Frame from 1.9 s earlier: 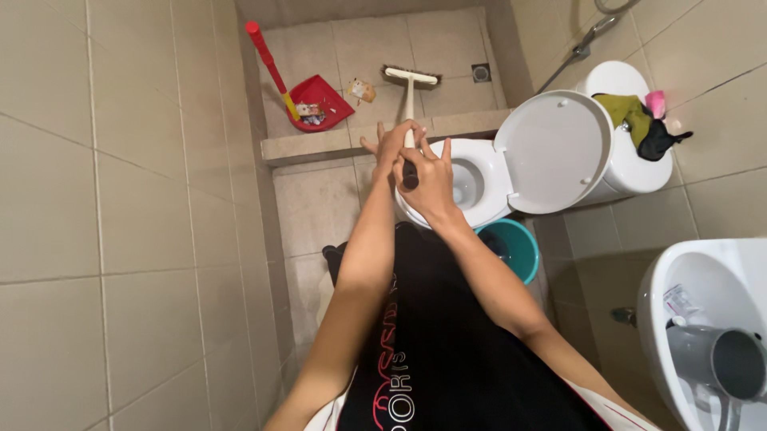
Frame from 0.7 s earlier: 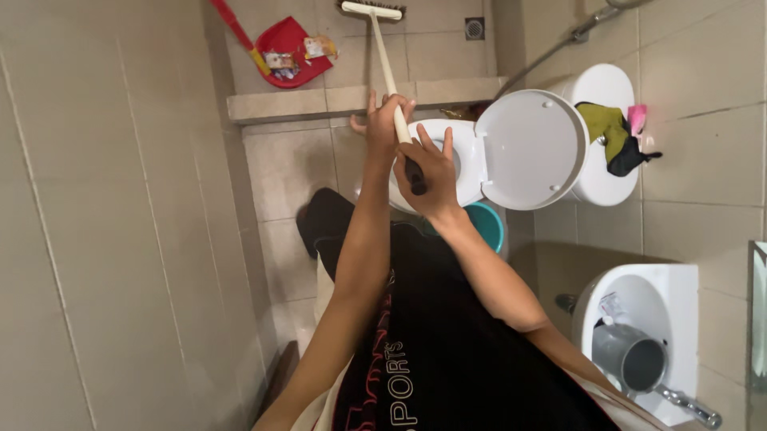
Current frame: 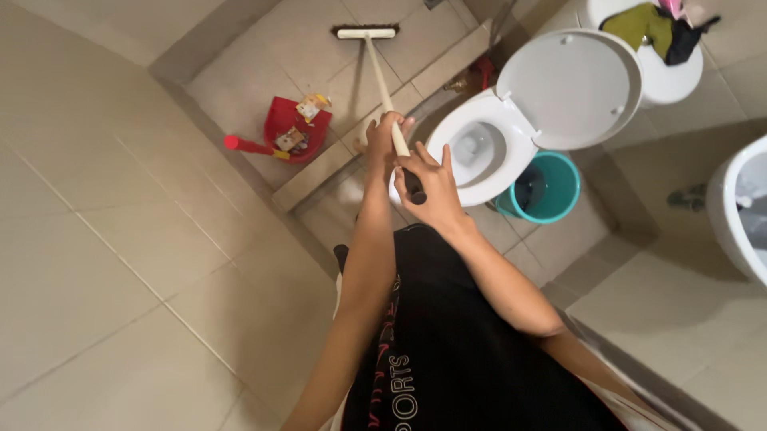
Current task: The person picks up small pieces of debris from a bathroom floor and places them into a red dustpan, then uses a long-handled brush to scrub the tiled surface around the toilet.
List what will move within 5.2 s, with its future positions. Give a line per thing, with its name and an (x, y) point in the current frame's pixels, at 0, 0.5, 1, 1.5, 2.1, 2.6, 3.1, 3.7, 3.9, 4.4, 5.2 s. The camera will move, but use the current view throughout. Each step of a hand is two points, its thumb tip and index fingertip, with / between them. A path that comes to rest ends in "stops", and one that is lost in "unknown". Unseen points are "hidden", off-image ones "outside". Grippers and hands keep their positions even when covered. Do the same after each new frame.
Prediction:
long-handled cream brush with dark bristles: (385, 96) (387, 98) (412, 103) (424, 102) (420, 98) (410, 105) (394, 109) (395, 101) (398, 101) (382, 102) (342, 0)
left hand: (409, 125)/(401, 126) (415, 136)/(406, 132) (436, 129)/(426, 122) (442, 127)/(436, 120) (449, 131)/(433, 113) (453, 128)/(427, 114) (439, 133)/(414, 119) (444, 138)/(419, 128) (449, 132)/(426, 126) (422, 113)/(399, 104) (356, 22)/(370, 23)
right hand: (399, 175)/(397, 164) (407, 190)/(407, 171) (439, 179)/(437, 164) (464, 178)/(460, 163) (457, 171)/(451, 155) (446, 170)/(440, 156) (428, 177)/(422, 162) (433, 173)/(428, 163) (445, 169)/(441, 163) (433, 184)/(429, 171) (383, 83)/(375, 71)

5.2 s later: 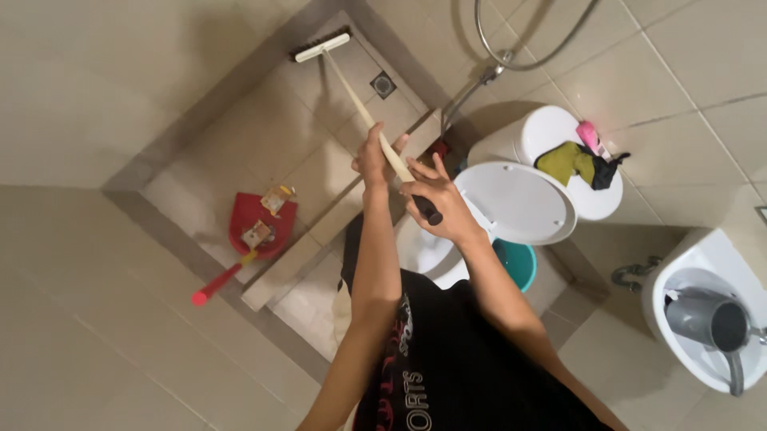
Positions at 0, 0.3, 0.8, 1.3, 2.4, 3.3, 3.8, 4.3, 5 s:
long-handled cream brush with dark bristles: (366, 116) (377, 104) (391, 152) (407, 185) (423, 196) (424, 202) (418, 191) (407, 198) (412, 192)
left hand: (370, 124)/(379, 122) (390, 118)/(401, 124) (434, 177)/(403, 157) (429, 203)/(411, 194) (420, 217)/(413, 191) (432, 211)/(419, 188) (425, 199)/(413, 178) (409, 199)/(407, 179) (418, 190)/(416, 172)
right hand: (411, 199)/(405, 189) (403, 176)/(397, 164) (423, 216)/(420, 206) (442, 255)/(438, 247) (432, 255)/(430, 235) (432, 251)/(429, 235) (435, 245)/(433, 227) (437, 260)/(435, 246) (453, 263)/(452, 253)

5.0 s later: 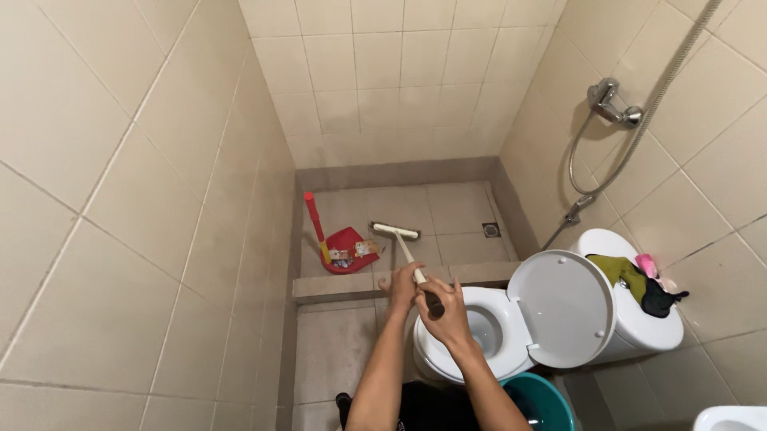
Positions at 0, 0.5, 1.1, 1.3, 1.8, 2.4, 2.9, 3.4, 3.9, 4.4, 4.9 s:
long-handled cream brush with dark bristles: (409, 257) (408, 270) (391, 282) (385, 283) (355, 264) (347, 237) (340, 239) (344, 246) (353, 264) (348, 279) (353, 264)
orange and white wrapper: (366, 249) (366, 249) (346, 257) (338, 262) (303, 267) (303, 267) (303, 267) (303, 267) (303, 267) (323, 276) (289, 269)
left hand: (422, 281)/(423, 266) (413, 277)/(422, 274) (398, 294)/(406, 292) (407, 303)/(403, 298) (386, 276)/(377, 275) (379, 264)/(372, 260) (377, 275)/(369, 267) (377, 281)/(368, 274) (380, 290)/(374, 290) (380, 299)/(368, 299) (384, 287)/(374, 284)
right hand: (419, 295)/(420, 289) (410, 307)/(412, 297) (405, 326)/(403, 317) (405, 328)/(402, 320) (374, 293)/(369, 286) (339, 264)/(341, 254) (340, 256)/(340, 249) (326, 275)/(324, 273) (347, 306)/(351, 308) (375, 315)/(383, 316) (356, 306)/(366, 308)

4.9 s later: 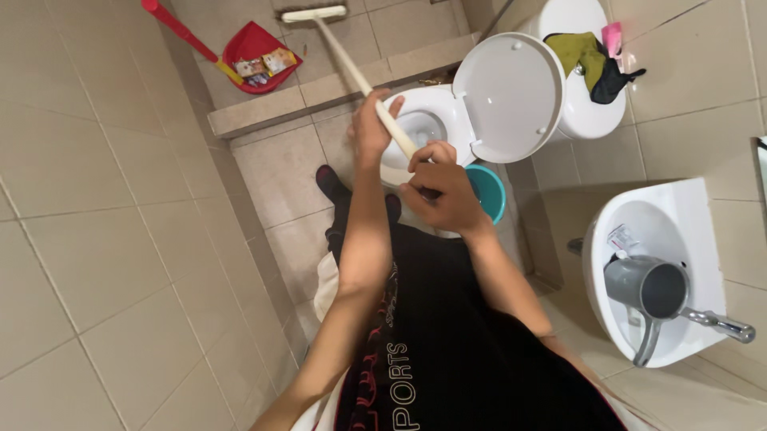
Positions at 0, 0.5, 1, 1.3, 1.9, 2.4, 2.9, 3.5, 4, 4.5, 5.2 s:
long-handled cream brush with dark bristles: (364, 87) (353, 74) (327, 61) (322, 62) (343, 101) (360, 114) (367, 116) (362, 116) (344, 117) (350, 117) (368, 113)
orange and white wrapper: (279, 60) (279, 60) (279, 60) (279, 60) (279, 60) (279, 60) (279, 60) (279, 60) (279, 60) (275, 69) (254, 71)
left hand: (400, 98)/(384, 91) (400, 100)/(386, 101) (383, 89)/(370, 92) (384, 102)/(375, 103) (377, 148)/(367, 145) (389, 149)/(376, 151) (389, 151)/(378, 153) (381, 160)/(369, 161) (377, 161)/(365, 163) (388, 156)/(372, 161) (405, 145)/(392, 153)
right hand: (403, 191)/(418, 195) (359, 172)/(371, 177) (336, 132)/(343, 142) (344, 134)/(348, 154) (346, 196)/(348, 210) (368, 215)/(372, 223) (383, 217)/(384, 222) (363, 208)/(357, 217) (352, 219)/(344, 194) (405, 232)/(393, 204) (427, 231)/(412, 233)

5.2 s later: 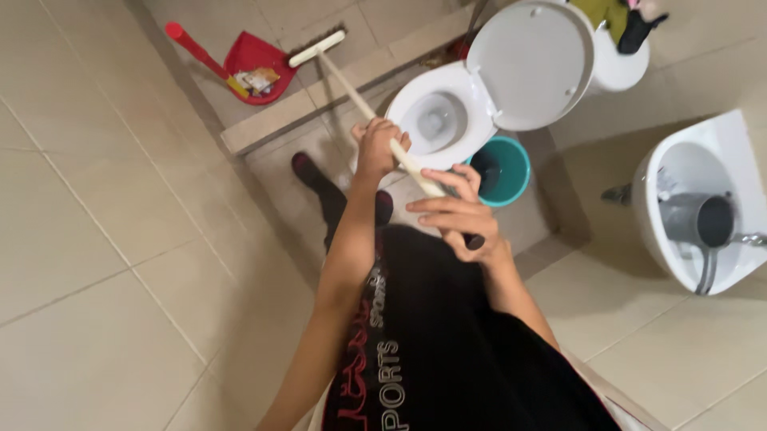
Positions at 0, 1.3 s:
long-handled cream brush with dark bristles: (367, 113) (310, 85)
left hand: (407, 137)/(396, 147) (355, 116)/(341, 121)
right hand: (440, 223)/(425, 226) (327, 191)/(313, 192)

